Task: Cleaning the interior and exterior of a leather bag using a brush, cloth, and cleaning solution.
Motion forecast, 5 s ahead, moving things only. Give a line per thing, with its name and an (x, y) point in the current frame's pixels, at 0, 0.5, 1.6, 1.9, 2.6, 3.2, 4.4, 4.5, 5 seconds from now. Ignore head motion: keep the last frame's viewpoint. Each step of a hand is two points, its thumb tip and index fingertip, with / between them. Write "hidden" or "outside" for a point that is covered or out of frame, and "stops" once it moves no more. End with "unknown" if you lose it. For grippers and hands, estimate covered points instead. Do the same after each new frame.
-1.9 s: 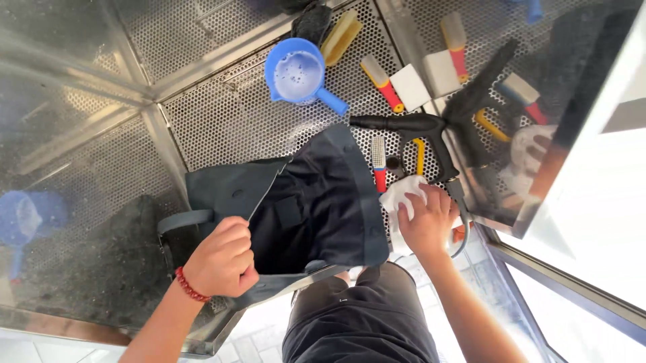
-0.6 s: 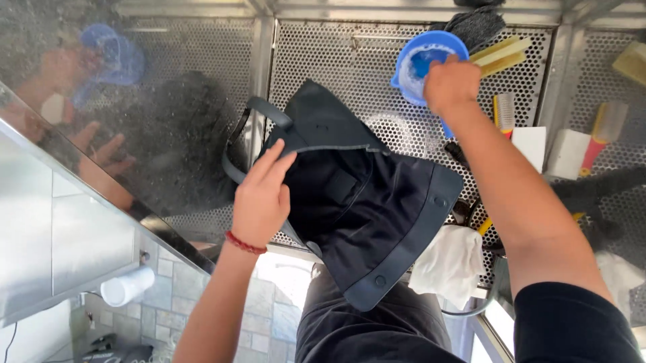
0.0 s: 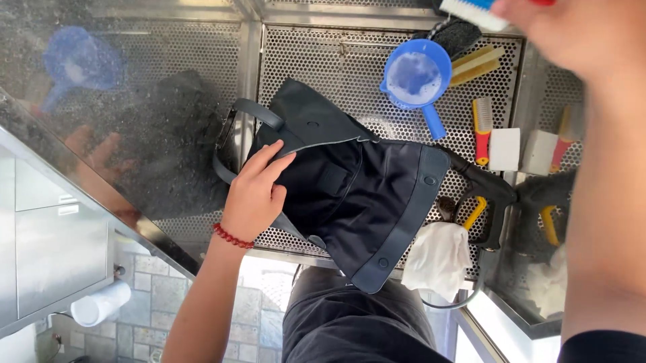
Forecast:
dark leather bag: (338, 182) (342, 179) (353, 176) (356, 187) (372, 173) (370, 165) (370, 168) (371, 170) (358, 177)
blue brush with red handle: (490, 8) (451, 75) (538, 73) (442, 171) (304, 178) (320, 182) hidden hidden hidden
left hand: (273, 184)/(291, 154) (273, 178)/(291, 147) (311, 200)/(331, 170) (317, 199)/(338, 157) (307, 205)/(329, 172) (304, 185)/(325, 169) (297, 227)/(323, 198) (298, 228)/(326, 199) (295, 238)/(322, 206)
right hand: (502, 14)/(514, 8) (455, 84)/(466, 81) (554, 59)/(545, 89) (435, 184)/(455, 187) (326, 181)/(330, 180) (330, 180)/(338, 176) (328, 201)/(319, 195) (320, 219)/(320, 221) (309, 207)/(299, 194)

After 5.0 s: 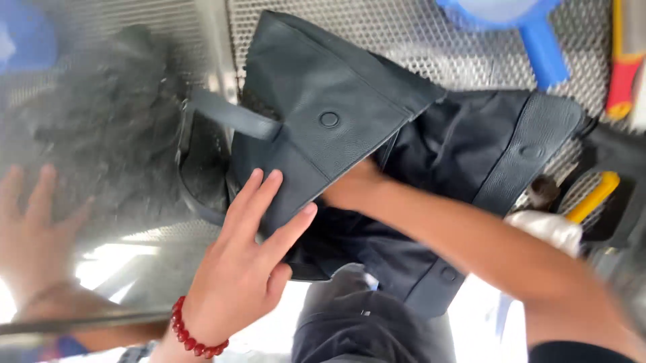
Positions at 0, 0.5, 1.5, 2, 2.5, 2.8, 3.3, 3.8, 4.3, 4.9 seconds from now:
dark leather bag: (373, 156) (324, 164) (291, 178) (300, 180) (334, 194) (335, 195) (329, 197) (326, 197) (346, 194) (338, 216)
left hand: (272, 257)/(310, 211) (292, 243)/(296, 218) (233, 214)/(228, 206) (228, 207)/(223, 190) (258, 227)/(257, 208) (261, 230)/(258, 216) (273, 235)/(262, 226) (272, 231)/(256, 223) (284, 245)/(272, 235) (265, 216)/(251, 200)
right hand: (305, 188)/(292, 170) (289, 207)/(283, 198) (302, 195)/(301, 185) (301, 179)/(300, 168) (306, 176)/(305, 160) (316, 216)/(312, 188) (341, 202)/(337, 180) (352, 212)/(356, 194) (325, 228)/(323, 211) (325, 164)/(325, 144)

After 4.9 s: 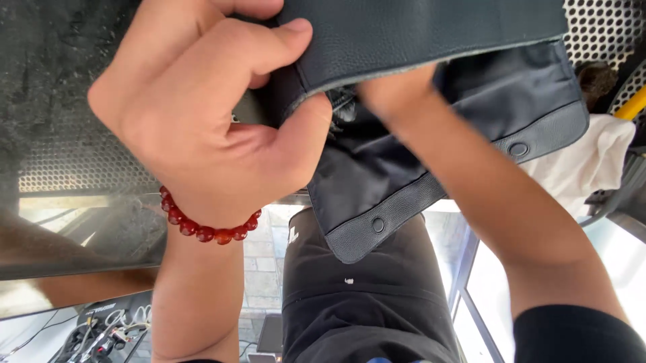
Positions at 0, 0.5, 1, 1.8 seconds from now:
dark leather bag: (424, 71) (418, 76) (429, 57) (415, 71)
left hand: (303, 82)/(289, 43) (300, 64)/(307, 28) (332, 61)/(331, 20) (341, 78)/(326, 46)
right hand: (340, 56)/(343, 25) (342, 45)/(344, 23) (425, 44)/(432, 6) (431, 87)/(427, 73)

